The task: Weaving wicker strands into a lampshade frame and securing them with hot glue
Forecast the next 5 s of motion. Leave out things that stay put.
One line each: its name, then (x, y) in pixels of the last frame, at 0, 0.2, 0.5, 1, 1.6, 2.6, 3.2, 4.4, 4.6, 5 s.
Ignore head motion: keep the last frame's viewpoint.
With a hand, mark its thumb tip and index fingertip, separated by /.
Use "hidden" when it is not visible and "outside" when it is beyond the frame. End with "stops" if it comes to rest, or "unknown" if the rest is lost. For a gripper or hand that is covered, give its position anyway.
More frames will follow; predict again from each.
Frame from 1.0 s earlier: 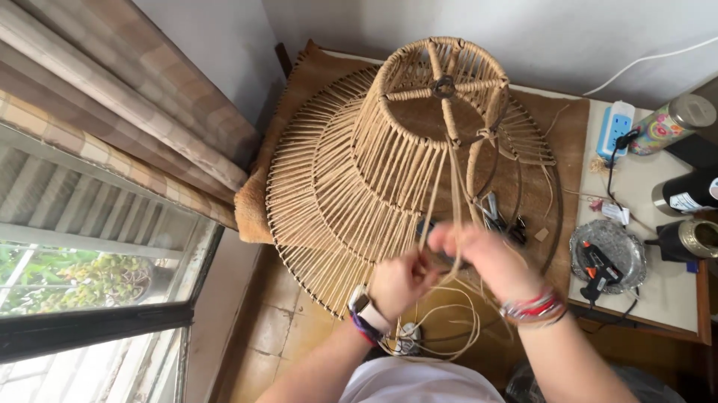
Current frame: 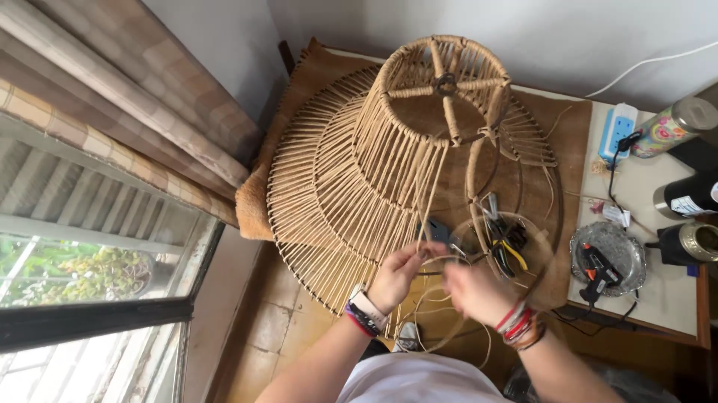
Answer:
long tan wicker strand: (443, 259) (446, 255) (431, 270) (439, 258) (452, 238) (474, 296) (463, 271) (440, 323) (424, 309) (444, 268)
left hand: (424, 254)/(441, 250) (433, 264)/(428, 260) (428, 260)/(428, 258) (430, 261)/(439, 256) (435, 258)/(423, 257) (420, 227)/(432, 244) (437, 198)/(450, 205) (404, 260)/(414, 268) (410, 267)/(417, 288) (412, 276)/(403, 282)
right hand: (449, 282)/(449, 291) (455, 255)/(433, 241) (453, 285)/(447, 291) (448, 269)/(445, 276) (459, 222)/(449, 214) (443, 223)/(433, 211) (417, 201)/(422, 192) (457, 322)/(453, 314) (434, 336)/(436, 348) (468, 233)/(450, 228)

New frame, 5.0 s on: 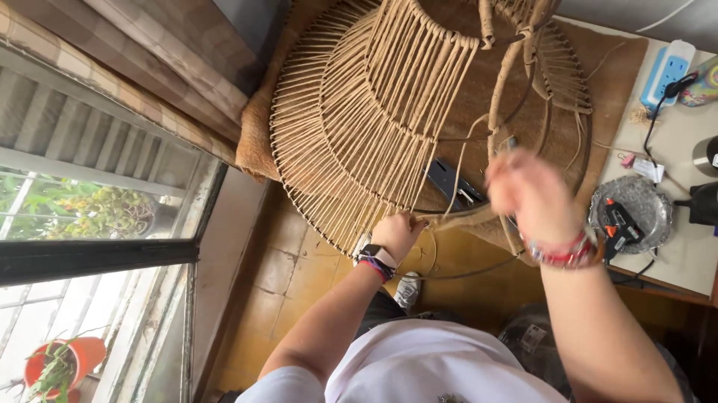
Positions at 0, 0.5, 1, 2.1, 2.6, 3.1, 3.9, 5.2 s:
long tan wicker strand: (462, 217) (464, 209) (465, 224) (466, 232) (458, 225) (459, 213) (440, 237) (443, 223)
left hand: (426, 226)/(414, 231) (422, 232)/(407, 238) (424, 236)/(410, 239) (422, 233)/(411, 237) (419, 229)/(408, 234) (423, 230)/(406, 238) (431, 231)/(431, 249) (421, 228)/(436, 227)
right hand: (496, 178)/(476, 172) (508, 167)/(484, 161) (500, 158)/(489, 132) (505, 186)/(491, 208) (492, 206)/(477, 205) (515, 174)/(494, 167) (445, 268)/(446, 273) (452, 232)/(456, 246)

